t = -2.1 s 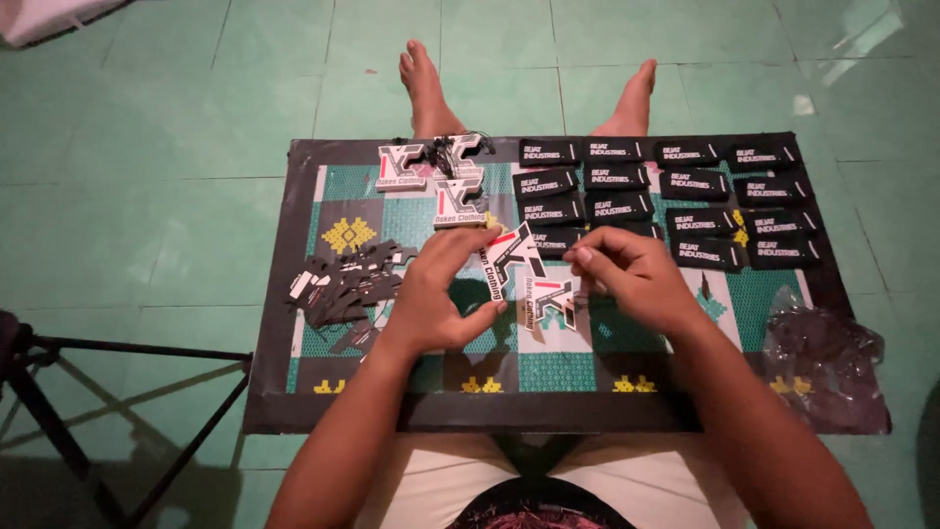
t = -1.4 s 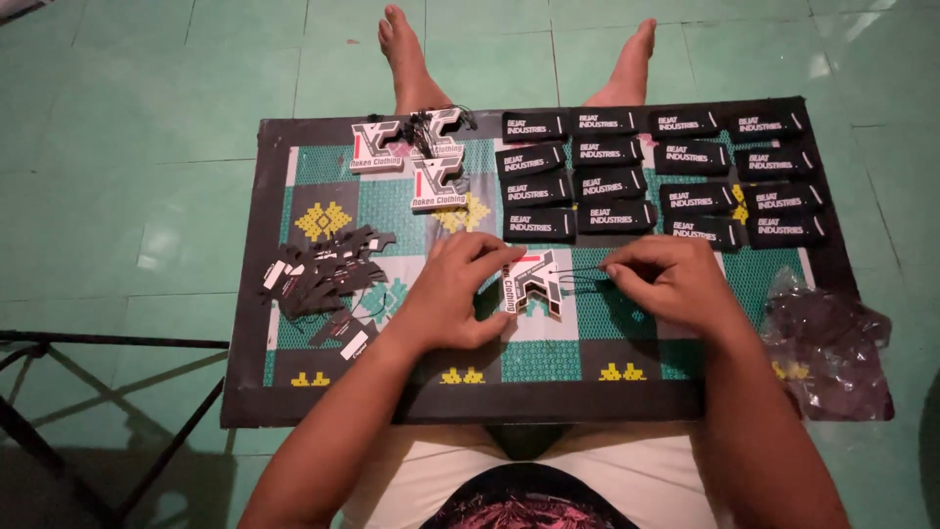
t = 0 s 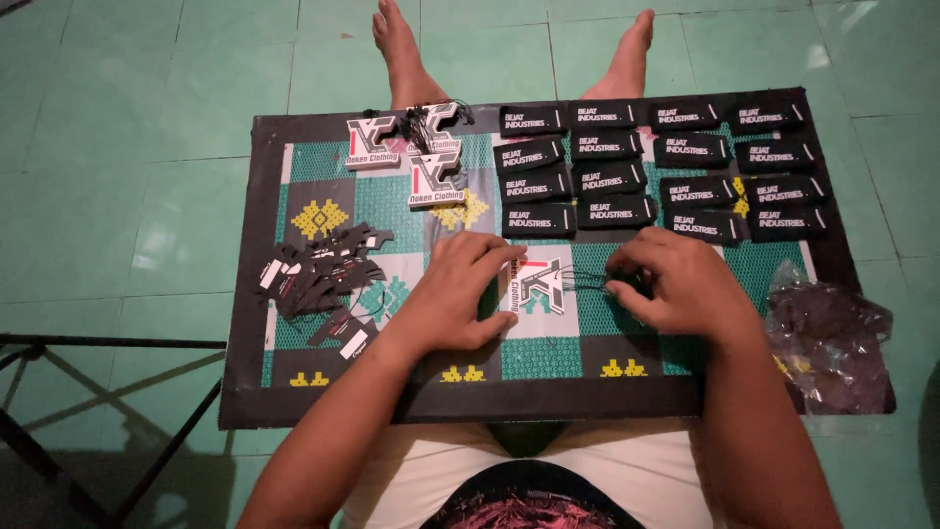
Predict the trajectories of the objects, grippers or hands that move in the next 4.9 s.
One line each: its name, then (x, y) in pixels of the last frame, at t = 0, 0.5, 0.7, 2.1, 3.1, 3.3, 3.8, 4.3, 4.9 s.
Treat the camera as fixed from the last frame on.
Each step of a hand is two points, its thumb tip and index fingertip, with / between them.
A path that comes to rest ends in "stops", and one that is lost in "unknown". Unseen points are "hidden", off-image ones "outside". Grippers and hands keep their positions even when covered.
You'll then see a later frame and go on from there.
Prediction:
die-cut Noken Clothing hang tag with string: (335, 322) (335, 322) (335, 322) (335, 322) (420, 317) (459, 307) (481, 290) (462, 279) (455, 218)
left hand: (513, 321)/(520, 252) (511, 318)/(517, 249) (500, 308)/(512, 247) (355, 376)/(307, 338) (400, 365)/(382, 266) (432, 337)/(432, 254) (448, 309)/(434, 249) (439, 289)/(436, 245) (410, 220)/(461, 220)
right hand: (613, 285)/(613, 265) (560, 317)/(566, 273) (561, 316)/(567, 274) (563, 315)/(568, 280) (516, 349)/(494, 271) (486, 329)/(453, 239) (479, 304)/(461, 276) (482, 296)/(474, 283) (528, 250)/(520, 251)

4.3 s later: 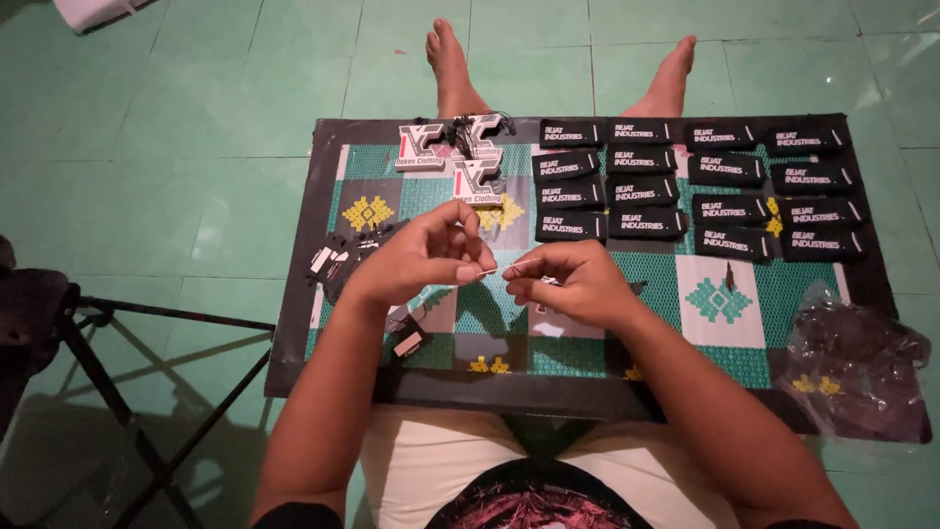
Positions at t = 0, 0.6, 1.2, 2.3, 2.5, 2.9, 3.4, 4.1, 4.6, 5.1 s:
die-cut Noken Clothing hang tag with string: (496, 270) (495, 213) (506, 229) (505, 230) (519, 241) (556, 279) (567, 279) (563, 280) stops
left hand: (476, 275)/(476, 236) (454, 211)/(500, 215) (503, 228)/(507, 222) (501, 230)/(504, 220) (514, 244)/(515, 214) (544, 283)/(548, 243) (556, 302)/(556, 239) (549, 306)/(558, 235) (540, 308)/(553, 233) (538, 314)/(555, 234)
right hand: (514, 287)/(507, 275) (561, 246)/(554, 247) (575, 232)/(568, 239) (591, 239)/(583, 240) (603, 247)/(597, 251) (634, 254)/(628, 263) (639, 260)/(635, 263) (633, 264)/(625, 266) (638, 272)/(631, 275) (600, 302)/(602, 266)

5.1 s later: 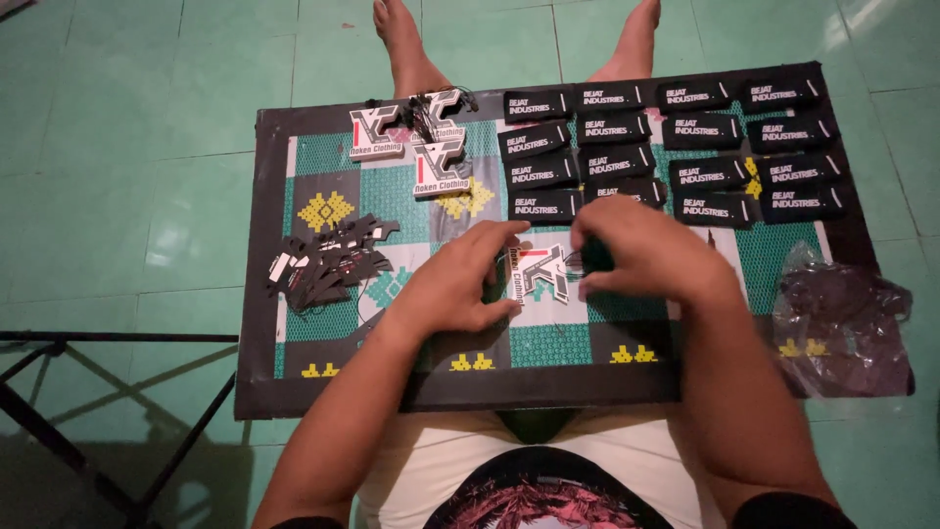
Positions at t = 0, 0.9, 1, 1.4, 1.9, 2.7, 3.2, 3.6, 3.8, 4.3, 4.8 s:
die-cut Noken Clothing hang tag with string: hidden hidden hidden hidden hidden (357, 353) (357, 353) (352, 347) (358, 354) (413, 335) (436, 315)
left hand: (516, 308)/(526, 221) (507, 297)/(521, 221) (506, 293)/(521, 226) (506, 290)/(523, 228) (508, 300)/(520, 227) (388, 235)/(383, 198) (369, 371)/(323, 326) (365, 371)/(344, 320) (357, 359)/(361, 329) (416, 331)/(418, 321) (443, 311)/(446, 300)
right hand: (580, 289)/(578, 250) (583, 299)/(583, 262) (580, 298)/(581, 263) (577, 301)/(580, 262) (570, 314)/(567, 266) (572, 294)/(571, 261) (559, 293)/(563, 268) (546, 295)/(554, 269) (544, 291)/(554, 270) (477, 332)/(473, 302) (454, 329)/(466, 305)

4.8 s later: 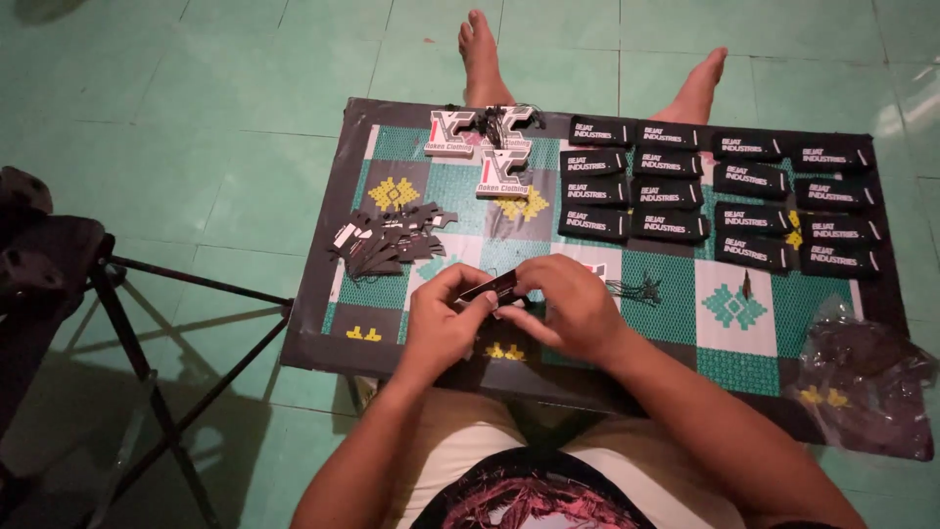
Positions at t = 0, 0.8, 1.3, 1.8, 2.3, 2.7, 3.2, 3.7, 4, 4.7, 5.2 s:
die-cut Noken Clothing hang tag with string: (489, 291) (489, 318) (478, 314) (518, 271) (580, 276) (580, 280) stops
left hand: (491, 293)/(495, 284) (487, 317)/(504, 301) (475, 322)/(496, 305) (506, 266)/(518, 256) (564, 255)/(562, 259) (551, 277)/(564, 272) (578, 311)/(581, 244) stops
right hand: (500, 309)/(515, 289) (540, 277)/(542, 285) (533, 293)/(534, 292) (587, 271)/(586, 261) (660, 254)/(658, 251) (654, 281)/(655, 273) (656, 284)/(653, 277) (663, 289)/(656, 277) (629, 296)/(638, 264) (648, 283)/(647, 277) (637, 294)/(638, 285)

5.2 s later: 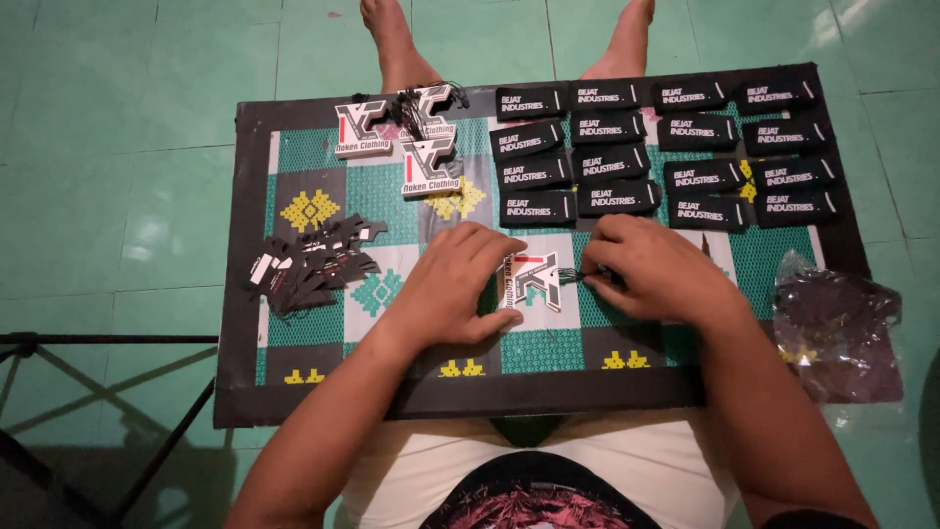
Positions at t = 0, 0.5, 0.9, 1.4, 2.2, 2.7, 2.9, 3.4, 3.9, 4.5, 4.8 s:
die-cut Noken Clothing hang tag with string: hidden hidden hidden (247, 286) (491, 246) (543, 260) (535, 260) (494, 224) (520, 244) (532, 257) (534, 258)
left hand: (524, 316)/(521, 245) (522, 320)/(517, 251) (340, 261)/(295, 210) (265, 306)/(237, 256) (499, 254)/(503, 241) (558, 261)/(549, 259) (549, 262)/(536, 257) (513, 226)/(499, 222) (529, 250)/(518, 243) (544, 258)/(531, 260) (544, 257)/(534, 260)
right hand: (593, 282)/(592, 271) (589, 277)/(597, 267) (594, 279)/(597, 267) (591, 283)/(592, 270) (557, 306)/(549, 225) (543, 288)/(530, 270) (552, 267)/(539, 276) (595, 242)/(581, 268) (559, 278)/(551, 256) (546, 286)/(547, 263) (539, 285)/(544, 269)

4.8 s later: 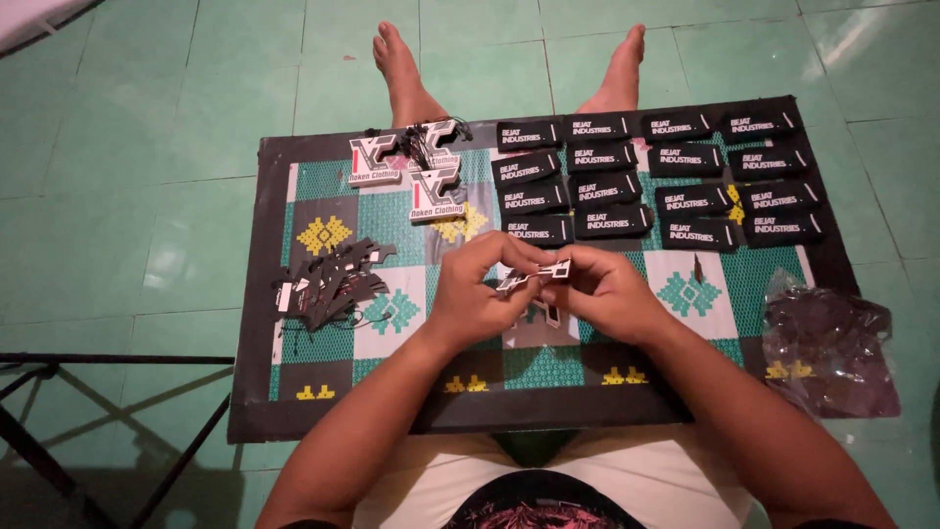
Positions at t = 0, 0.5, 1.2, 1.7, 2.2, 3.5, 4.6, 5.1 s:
die-cut Noken Clothing hang tag with string: (533, 273) (501, 256) (524, 286) (512, 279) (515, 281) (524, 295) (529, 301) (532, 303)
left hand: (543, 272)/(533, 275) (502, 250)/(495, 255) (527, 278)/(518, 284) (499, 259)/(509, 275) (491, 268)/(499, 272) (496, 290)/(517, 285) (525, 345)/(522, 275) (522, 345)/(517, 279)
right hand: (539, 300)/(543, 285) (565, 279)/(562, 285) (554, 296)/(537, 227) (557, 286)/(541, 303) (570, 272)/(572, 289) (597, 281)/(594, 285) (591, 299)/(609, 286) (545, 336)/(549, 275)

